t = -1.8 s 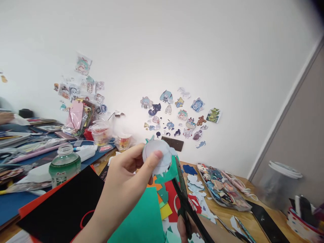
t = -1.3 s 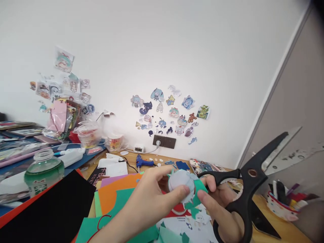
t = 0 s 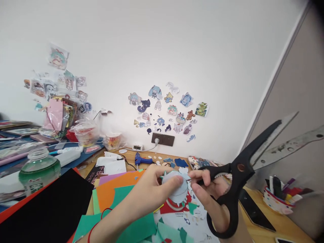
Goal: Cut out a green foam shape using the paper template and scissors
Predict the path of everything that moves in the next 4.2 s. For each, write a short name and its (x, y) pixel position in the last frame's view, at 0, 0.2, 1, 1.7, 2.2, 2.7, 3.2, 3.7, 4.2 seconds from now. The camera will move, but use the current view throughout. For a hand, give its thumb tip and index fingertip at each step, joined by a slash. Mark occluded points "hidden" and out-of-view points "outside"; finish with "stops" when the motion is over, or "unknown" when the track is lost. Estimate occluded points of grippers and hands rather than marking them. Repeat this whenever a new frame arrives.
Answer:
large black-handled scissors: (241, 168) (240, 169) (228, 156) (206, 163) (211, 166) (188, 170) (226, 207) hidden hidden
round pale paper template: (176, 186) (178, 192) hidden hidden hidden hidden outside stops
green foam shape: (177, 196) (179, 196) (186, 176) hidden hidden hidden hidden hidden hidden
large green foam sheet: (122, 217) (122, 217) (122, 217) (122, 217) (122, 217) (122, 217) (122, 217) (114, 208) (119, 194)
left hand: (184, 175)/(181, 190) (186, 181)/(184, 195) (170, 172)/(185, 171) (209, 232)/(217, 239) unknown
right hand: (193, 182)/(202, 186) (192, 184)/(203, 188) (201, 173)/(203, 179) (194, 167)/(197, 170) (200, 164)/(198, 168) (185, 176)/(191, 184) (220, 214)/(240, 226) unknown

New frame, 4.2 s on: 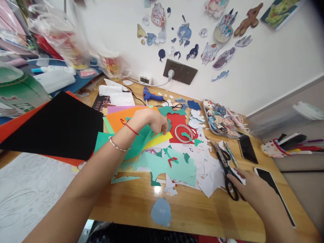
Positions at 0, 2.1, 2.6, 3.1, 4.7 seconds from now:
mint green sheet: (170, 165) (233, 176) (235, 172) stops
cut white printed paper: (205, 172) (205, 172) (180, 172) (196, 178) (190, 183)
red foam sheet: (180, 128) (180, 128) (180, 128) (180, 128) (182, 121)
large green foam sheet: (127, 140) (127, 143) (127, 144) (126, 143) (144, 140)
left hand: (162, 136)/(164, 134) (156, 128)/(163, 134) (157, 130)/(162, 135) (162, 134)/(162, 133) (178, 127)/(173, 128)

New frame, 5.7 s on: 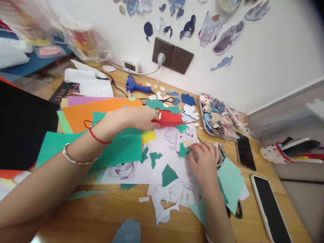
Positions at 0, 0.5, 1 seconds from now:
red foam sheet: (169, 119) (163, 78) (162, 118)
left hand: (158, 125)/(151, 129) (147, 87)/(136, 95) (154, 127)/(151, 122)

